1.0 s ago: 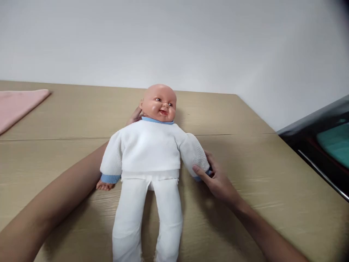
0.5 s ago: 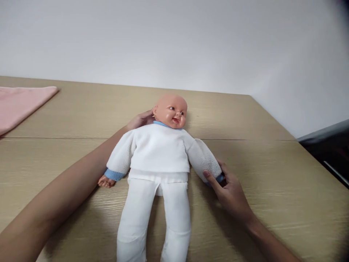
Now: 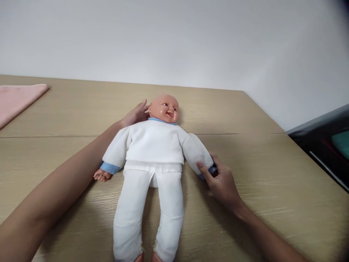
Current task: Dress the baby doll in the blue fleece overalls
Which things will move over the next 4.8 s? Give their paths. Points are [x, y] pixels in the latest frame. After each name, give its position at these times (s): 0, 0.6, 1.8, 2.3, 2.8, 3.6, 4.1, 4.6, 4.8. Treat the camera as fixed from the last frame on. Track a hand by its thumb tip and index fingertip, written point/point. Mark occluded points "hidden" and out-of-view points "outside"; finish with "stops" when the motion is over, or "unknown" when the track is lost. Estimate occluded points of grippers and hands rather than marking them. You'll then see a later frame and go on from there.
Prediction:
left hand: [150, 101]/[161, 108] [139, 116]/[139, 115] outside unknown
right hand: [197, 161]/[199, 155] [205, 172]/[214, 152] outside outside unknown

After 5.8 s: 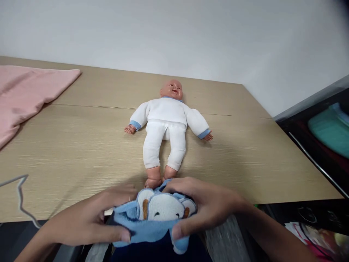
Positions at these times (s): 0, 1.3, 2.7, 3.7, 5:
blue fleece overalls: [155, 223] [173, 220] [160, 194] [169, 171] [176, 178]
left hand: [130, 241]/[143, 215] [140, 253]/[167, 198] [144, 186]/[144, 176] [146, 166]/[146, 160] [183, 166]/[184, 162]
right hand: [175, 254]/[165, 211] [156, 220]/[155, 201] [164, 186]/[161, 171] [159, 173]/[161, 165] [191, 200]/[193, 184]

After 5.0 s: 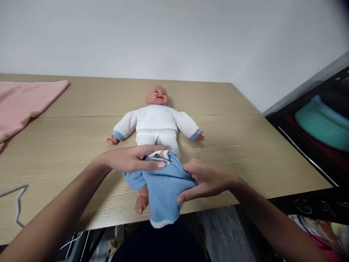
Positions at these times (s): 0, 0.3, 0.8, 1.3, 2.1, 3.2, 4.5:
blue fleece overalls: [162, 183] [167, 186] [161, 177] [171, 175] [173, 186] [178, 187] [174, 173]
left hand: [167, 171]/[171, 166] [164, 185]/[165, 181] [164, 160]/[163, 173] [166, 178]/[170, 170] [160, 187]/[165, 168] [166, 184]/[172, 172] [177, 189]/[169, 178]
right hand: [176, 205]/[181, 188] [175, 173]/[169, 176] [177, 169]/[174, 178] [176, 168]/[171, 162] [179, 198]/[176, 182] [190, 192]/[186, 184] [187, 170]/[185, 165]

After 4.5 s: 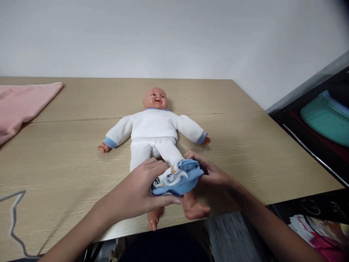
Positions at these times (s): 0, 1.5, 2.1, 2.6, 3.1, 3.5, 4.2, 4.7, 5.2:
baby doll in white sweater: [155, 137] [161, 127] [161, 126] [162, 120] [165, 128] stops
blue fleece overalls: [176, 180] [162, 142] [162, 139] [164, 133] [169, 142] [166, 142] [165, 140] [163, 139] [162, 135]
left hand: [180, 198]/[170, 185] [144, 122]/[141, 125] [138, 133]/[138, 133] unknown
right hand: [189, 176]/[187, 170] [173, 120]/[177, 124] [184, 139]/[181, 135] [183, 126]/[180, 135] [188, 122]/[191, 131] [181, 123]/[184, 128] [184, 111]/[183, 107] [131, 122]/[127, 122] [144, 110]/[134, 109]

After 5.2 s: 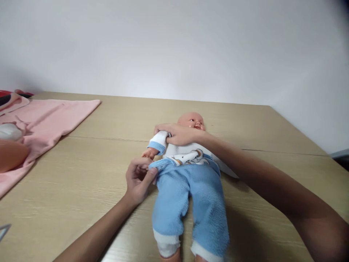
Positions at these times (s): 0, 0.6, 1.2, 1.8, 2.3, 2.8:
left hand: [154, 168]/[150, 167] [160, 134]/[154, 136] [167, 136]/[160, 137] [176, 138]/[174, 140] [168, 153]/[164, 147] [172, 147]/[172, 140]
right hand: [169, 140]/[158, 139] [164, 143]/[159, 144] [162, 133]/[167, 143] [175, 135]/[180, 136] [189, 136]/[189, 136] [214, 161]/[216, 163]

